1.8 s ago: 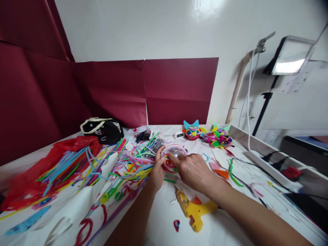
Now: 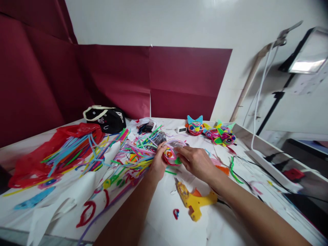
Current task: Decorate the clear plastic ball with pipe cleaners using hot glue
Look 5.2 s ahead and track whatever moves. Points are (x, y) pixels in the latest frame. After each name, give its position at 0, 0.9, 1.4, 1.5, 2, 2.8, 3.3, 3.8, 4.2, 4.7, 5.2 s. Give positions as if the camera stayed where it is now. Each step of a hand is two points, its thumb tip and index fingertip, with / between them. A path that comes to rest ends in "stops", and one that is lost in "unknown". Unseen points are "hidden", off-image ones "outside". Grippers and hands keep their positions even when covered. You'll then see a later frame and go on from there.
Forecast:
clear plastic ball decorated with pipe cleaners: (173, 154) (175, 150) (177, 151) (178, 151) (178, 150) (177, 150) (174, 146) (169, 144) (167, 142) stops
left hand: (167, 145)/(167, 140) (177, 153)/(171, 141) (181, 158)/(173, 142) (182, 159)/(173, 142) (182, 158)/(173, 140) (179, 155)/(172, 145) (174, 149)/(166, 138) (168, 147)/(164, 141) (167, 146)/(162, 139) (166, 145)/(162, 140) (165, 145)/(161, 140)
right hand: (181, 156)/(174, 152) (184, 153)/(177, 148) (186, 155)/(181, 154) (186, 156)/(182, 155) (185, 157)/(182, 155) (187, 155)/(183, 155) (195, 144)/(191, 143) (197, 146)/(193, 147) (199, 150)/(193, 147) (198, 151)/(195, 148) (195, 155)/(195, 150)

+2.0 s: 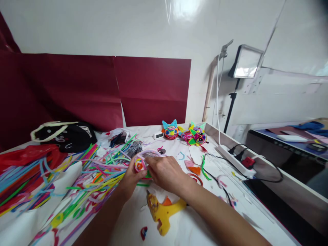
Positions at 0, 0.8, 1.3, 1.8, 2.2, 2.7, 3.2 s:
clear plastic ball decorated with pipe cleaners: (145, 163) (143, 163) (142, 158) (137, 156) (135, 155) stops
left hand: (147, 170)/(143, 152) (145, 168)/(141, 157) (140, 163)/(135, 150) (134, 161)/(132, 154) (132, 160)/(130, 152) (132, 159)/(130, 154) (130, 159)/(128, 154)
right hand: (151, 169)/(149, 167) (150, 168)/(147, 167) (160, 153)/(157, 152) (166, 153)/(164, 155) (169, 157)/(165, 155) (170, 158)/(168, 155) (167, 163)/(168, 157)

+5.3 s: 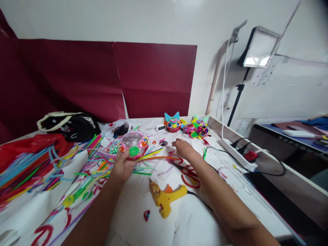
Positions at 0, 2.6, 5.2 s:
clear plastic ball decorated with pipe cleaners: (134, 145) (134, 145) (140, 147)
left hand: (130, 148)/(129, 142) (131, 148)/(129, 141) (139, 151)/(135, 144)

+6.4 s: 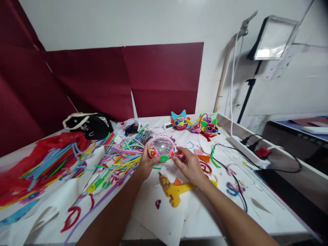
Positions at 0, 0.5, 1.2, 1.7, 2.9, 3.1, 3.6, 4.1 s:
left hand: (161, 157)/(153, 138) (162, 156)/(156, 139) (162, 154)/(161, 141) (163, 154)/(162, 142) (159, 150)/(161, 140) (158, 150)/(159, 140) stops

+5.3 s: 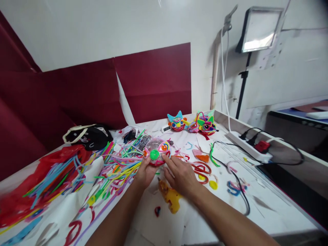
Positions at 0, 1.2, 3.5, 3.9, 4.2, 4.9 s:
left hand: (152, 156)/(154, 146) (151, 155)/(153, 155) (154, 156)/(156, 148) (155, 157)/(156, 150) (155, 157)/(154, 149) (157, 159)/(155, 153)
right hand: (165, 167)/(160, 156) (164, 168)/(159, 156) (168, 168)/(162, 157) (167, 168)/(162, 158) (166, 171)/(160, 161) (165, 177)/(157, 164)

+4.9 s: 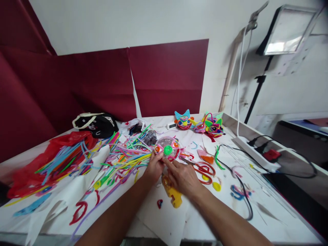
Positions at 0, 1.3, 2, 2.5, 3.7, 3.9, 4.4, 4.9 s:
left hand: (164, 153)/(161, 148) (162, 151)/(162, 143) (161, 151)/(161, 143) (160, 149)/(162, 141) (157, 148)/(158, 139) (156, 147)/(159, 140) stops
right hand: (170, 172)/(162, 158) (170, 171)/(164, 158) (174, 166)/(168, 155) (176, 163)/(172, 150) (181, 156)/(183, 160) (181, 155)/(183, 159) (181, 154)/(184, 159) (180, 156)/(184, 161)

